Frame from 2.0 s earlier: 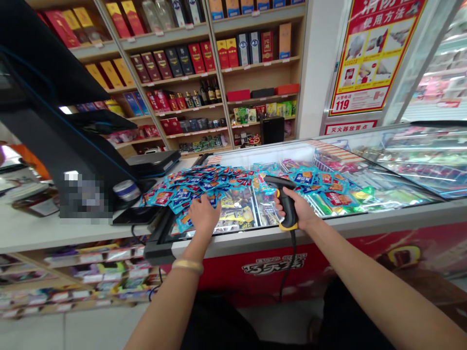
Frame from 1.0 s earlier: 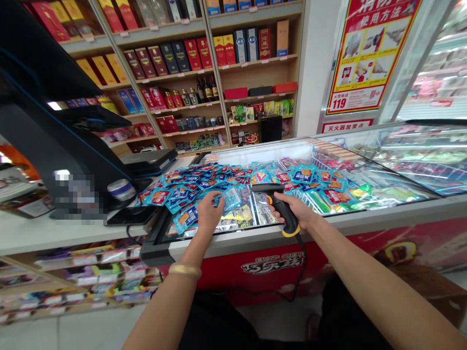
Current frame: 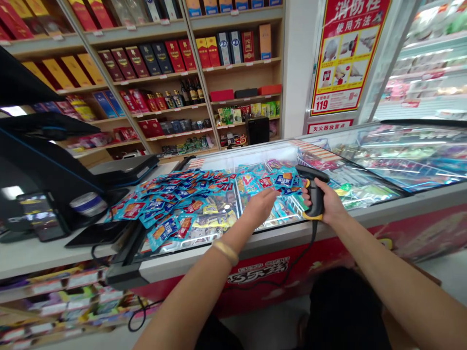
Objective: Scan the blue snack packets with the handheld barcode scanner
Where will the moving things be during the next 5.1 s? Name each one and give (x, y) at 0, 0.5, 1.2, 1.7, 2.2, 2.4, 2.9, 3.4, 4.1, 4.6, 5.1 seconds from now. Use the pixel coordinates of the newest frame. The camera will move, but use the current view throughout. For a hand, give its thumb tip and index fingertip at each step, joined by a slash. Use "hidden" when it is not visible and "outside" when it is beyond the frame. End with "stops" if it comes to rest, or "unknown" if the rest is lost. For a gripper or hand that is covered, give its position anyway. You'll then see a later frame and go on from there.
black and yellow barcode scanner: (314, 191) (315, 189) (266, 204) (266, 204) (265, 210) (263, 214) (263, 212) (317, 188) (310, 185) (264, 204) (262, 210)
blue snack packet: (163, 232) (163, 232) (158, 235) (216, 212) (211, 204) (209, 203) (211, 204) hidden hidden hidden hidden
left hand: (273, 199)/(280, 196) (291, 197)/(296, 185) (191, 228)/(175, 217) (214, 218)/(221, 207) (209, 202)/(211, 206) (206, 201)/(209, 202) (210, 201)/(213, 202) (286, 201)/(290, 190) (264, 197)/(260, 177) (220, 214)/(218, 204) (197, 200)/(205, 211)
right hand: (311, 180)/(307, 184) (312, 179)/(308, 183) (261, 192)/(260, 199) (261, 193)/(259, 200) (255, 199)/(252, 205) (252, 203)/(251, 211) (253, 201)/(252, 209) (313, 177)/(309, 182) (307, 175)/(303, 179) (259, 194)/(256, 200) (255, 199)/(253, 206)

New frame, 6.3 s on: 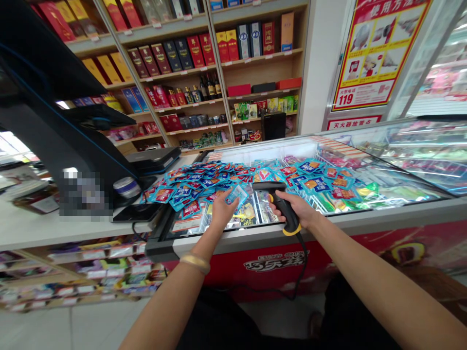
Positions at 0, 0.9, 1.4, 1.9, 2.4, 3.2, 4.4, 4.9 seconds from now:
black and yellow barcode scanner: (282, 204) (351, 180) (301, 185) (282, 197) (281, 198) (279, 203) (344, 179) (295, 186)
blue snack packet: (213, 196) (213, 196) (213, 196) (222, 198) (227, 190) (232, 190) hidden hidden
left hand: (237, 198)/(233, 191) (319, 192)/(318, 176) (242, 189)/(241, 177) (226, 201)/(223, 194) (222, 194)/(223, 196) (225, 194)/(225, 198) (319, 188)/(318, 170) (242, 182)/(238, 171)
right hand: (273, 193)/(271, 201) (350, 169)/(343, 174) (298, 173)/(295, 180) (277, 185)/(274, 192) (276, 187)/(273, 194) (271, 191)/(269, 198) (343, 167)/(337, 172) (293, 175)/(290, 182)

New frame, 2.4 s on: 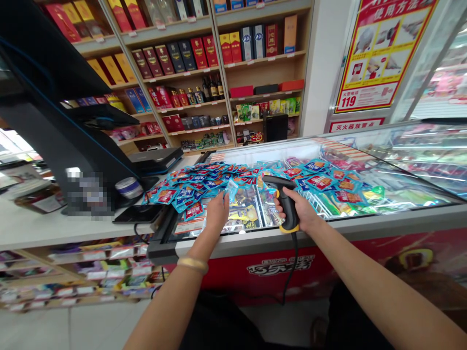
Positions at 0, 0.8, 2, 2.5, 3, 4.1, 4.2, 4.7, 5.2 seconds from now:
black and yellow barcode scanner: (286, 200) (284, 205) (351, 181) (301, 188) (291, 196) (291, 195) (290, 197) (288, 202) (321, 188)
blue snack packet: hidden hidden hidden (243, 176) (238, 182) (240, 187) (241, 187) (243, 187) (280, 187)
left hand: (225, 195)/(226, 197) (228, 195)/(228, 199) (325, 190)/(323, 172) (246, 183)/(241, 172) (234, 186)/(238, 192) (243, 189)/(233, 187) (243, 190)/(236, 188) (242, 191)/(238, 187) (277, 192)/(287, 188)
right hand: (281, 189)/(278, 196) (276, 193)/(274, 200) (350, 169)/(343, 175) (298, 177)/(295, 184) (285, 185)/(285, 192) (287, 186)/(284, 192) (286, 188)/(283, 193) (281, 190)/(281, 197) (319, 177)/(314, 182)

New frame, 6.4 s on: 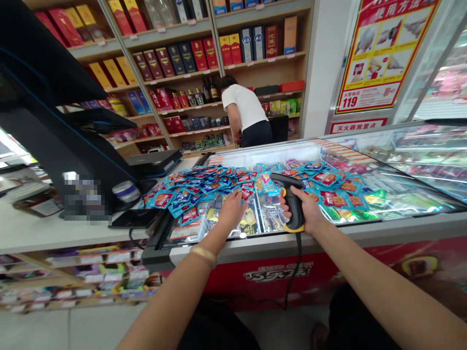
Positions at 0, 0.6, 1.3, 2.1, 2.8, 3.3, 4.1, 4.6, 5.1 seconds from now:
black and yellow barcode scanner: (292, 199) (288, 206) (284, 212) (356, 190) (322, 188) (283, 203) (281, 207) (281, 208) (290, 202)
blue snack packet: (244, 195) (235, 191) (233, 191) (318, 198) hidden hidden hidden hidden hidden
blue snack packet: hidden hidden hidden hidden hidden (204, 186) (238, 194) (238, 194) (245, 191)
left hand: (245, 202)/(244, 193) (233, 192)/(235, 194) (231, 189)/(234, 193) (320, 210)/(324, 197) (252, 185)/(253, 175) (208, 195)/(211, 183) (233, 199)/(235, 203) (233, 199)/(237, 202) (239, 201)/(244, 192)
right hand: (288, 188)/(285, 194) (281, 195)/(279, 201) (275, 199)/(273, 206) (355, 177)/(348, 183) (320, 176)/(316, 183) (278, 192)/(276, 199) (275, 196)/(270, 202) (274, 196)/(272, 204) (287, 188)/(284, 196)

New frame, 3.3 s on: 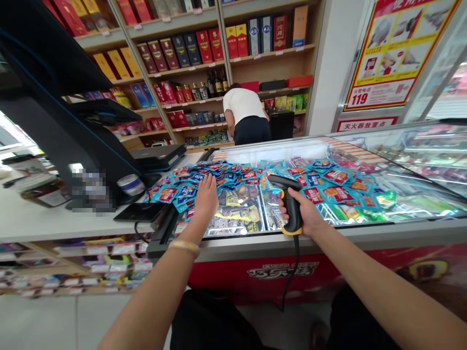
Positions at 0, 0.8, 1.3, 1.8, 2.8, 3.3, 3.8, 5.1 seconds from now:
black and yellow barcode scanner: (290, 201) (288, 205) (288, 206) (297, 200) (358, 180) (290, 194) (286, 200) (285, 202)
blue snack packet: (209, 182) (244, 190) (244, 190) (251, 187) (320, 189) hidden hidden hidden
bunch of blue snack packets: hidden hidden hidden hidden (216, 169) (212, 172) (216, 186) (214, 195)
left hand: (212, 191)/(216, 179) (238, 196)/(240, 200) (238, 195)/(242, 199) (244, 198)/(249, 189) (283, 180)/(282, 166) (225, 177)/(220, 169) (228, 202)/(229, 188) (244, 193)/(242, 190)
right hand: (286, 190)/(283, 196) (282, 193)/(277, 199) (281, 194)/(279, 202) (294, 186)/(291, 194) (359, 168)/(349, 175) (286, 181)/(283, 190) (282, 188)/(278, 195) (278, 190)/(275, 197)

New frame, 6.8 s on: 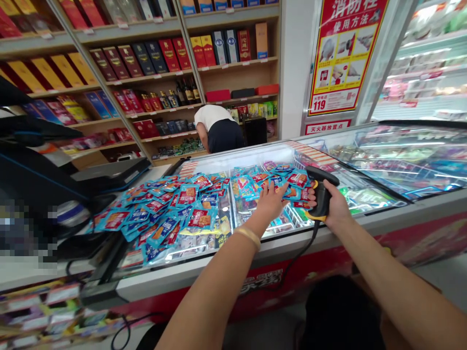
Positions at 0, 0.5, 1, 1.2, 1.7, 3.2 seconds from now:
black and yellow barcode scanner: (322, 192) (301, 193) (265, 209) (265, 210) (261, 218) (329, 193)
blue snack packet: hidden hidden (212, 213) (211, 206) (217, 203) (279, 194)
left hand: (288, 201)/(285, 184) (243, 206)/(236, 185) (199, 234)/(215, 214) (205, 216)/(214, 207) (218, 210)/(217, 208) (285, 203)/(278, 186)
right hand: (320, 179)/(314, 186) (300, 183)/(295, 188) (260, 197)/(257, 204) (261, 198)/(258, 204) (254, 205)/(251, 212) (327, 182)/(322, 187)

